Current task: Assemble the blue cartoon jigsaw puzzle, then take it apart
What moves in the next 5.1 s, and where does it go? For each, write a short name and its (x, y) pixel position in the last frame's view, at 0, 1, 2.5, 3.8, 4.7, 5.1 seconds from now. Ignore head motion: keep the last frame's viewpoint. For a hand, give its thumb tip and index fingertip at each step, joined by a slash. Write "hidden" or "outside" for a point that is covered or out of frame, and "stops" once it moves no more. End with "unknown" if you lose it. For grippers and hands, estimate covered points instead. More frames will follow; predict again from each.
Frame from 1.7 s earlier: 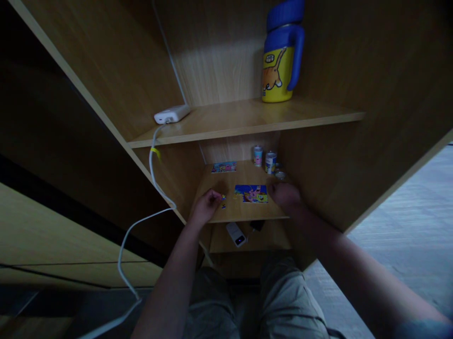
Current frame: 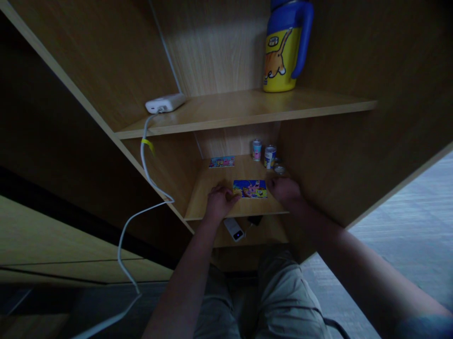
left hand: (238, 197)/(232, 196) (235, 195)/(231, 195) (229, 197)/(232, 194) stops

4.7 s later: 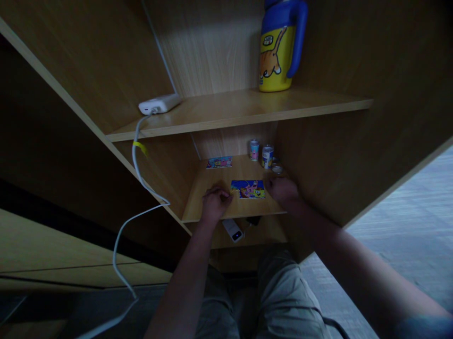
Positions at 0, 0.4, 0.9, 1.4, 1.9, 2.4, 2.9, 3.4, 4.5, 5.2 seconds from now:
left hand: (230, 197)/(228, 198) (228, 196)/(232, 197) (227, 199)/(235, 201) (227, 199)/(234, 199) (224, 197)/(229, 194) (225, 198)/(231, 195) (229, 197)/(235, 191) (228, 199)/(235, 194) (218, 207)/(219, 204) (221, 204)/(221, 203)
right hand: (267, 180)/(271, 187) (268, 180)/(271, 187) (267, 180)/(271, 187) (267, 180)/(271, 187) (267, 180)/(271, 187) (267, 180)/(271, 187) (266, 180)/(268, 181) (264, 183)/(261, 183) (267, 180)/(268, 181) (267, 179)/(268, 180)

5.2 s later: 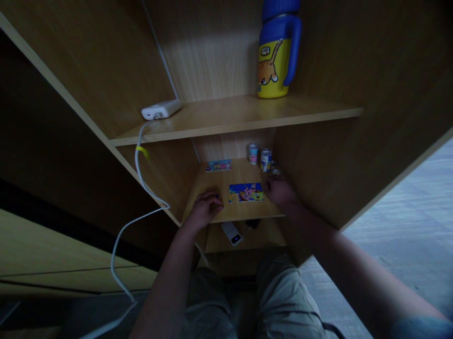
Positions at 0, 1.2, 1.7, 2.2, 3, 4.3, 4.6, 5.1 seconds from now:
left hand: (220, 207)/(221, 206) (233, 201)/(233, 198) (224, 201)/(232, 199) (228, 203)/(238, 204) (225, 199)/(233, 198) (225, 203)/(234, 203) (225, 203)/(234, 204) (221, 201)/(230, 200)
right hand: (265, 183)/(267, 184) (266, 182)/(267, 183) (266, 182)/(267, 184) (266, 183)/(267, 184) (266, 183)/(267, 184) (240, 206)/(234, 206) stops

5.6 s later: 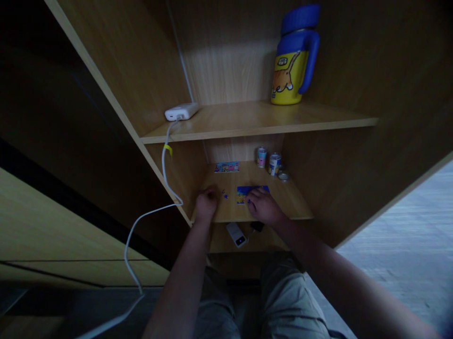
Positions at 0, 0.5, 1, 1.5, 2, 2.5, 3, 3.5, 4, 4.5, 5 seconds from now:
small blue puzzle piece: (226, 197) (226, 197) (226, 197) (222, 195) hidden hidden hidden (236, 190) (245, 196) stops
left hand: (212, 195)/(216, 192) (219, 197)/(219, 198) (218, 198)/(219, 199) (218, 198)/(222, 196) (220, 198)/(221, 197) (221, 198)/(220, 197) (221, 194)/(221, 190) (236, 190)/(236, 187) (245, 196)/(245, 195) (245, 197)/(243, 196) (239, 194)/(239, 191)
right hand: (250, 203)/(247, 203) (251, 200)/(247, 201) (255, 194)/(252, 195) (253, 195)/(251, 198) (253, 196)/(251, 198) (253, 196)/(251, 198) (252, 196)/(251, 198) (250, 197)/(250, 199) (247, 199)/(248, 201) (247, 199)/(245, 195) (248, 198)/(246, 196)

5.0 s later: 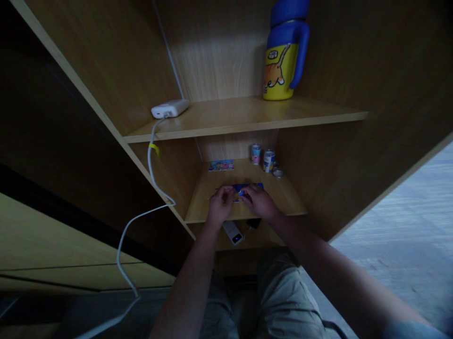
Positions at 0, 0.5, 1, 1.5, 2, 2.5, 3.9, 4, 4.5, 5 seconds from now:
small blue puzzle piece: (241, 193) (240, 198) (238, 200) (238, 200) (235, 201) (235, 201) (235, 201) (235, 201) (235, 201) hidden
small yellow and blue puzzle piece: (217, 189) (217, 189) (217, 189) (217, 189) (217, 189) (217, 189) (226, 194) (226, 195) (234, 188) (235, 190)
left hand: (233, 193)/(233, 190) (231, 203)/(238, 202) (233, 206)/(241, 204) (233, 205)/(240, 204) (209, 200)/(211, 194) (213, 196)/(212, 197) (223, 196)/(224, 199) (223, 197)/(225, 200) (224, 197)/(227, 197) (233, 204)/(237, 203)
right hand: (242, 196)/(240, 194) (241, 201)/(241, 198) (244, 201)/(240, 199) (246, 200)/(240, 202) (246, 199)/(242, 202) (246, 198)/(243, 201) (238, 199)/(236, 197) (234, 200)/(231, 195) (235, 189)/(232, 188) (238, 188)/(233, 188)

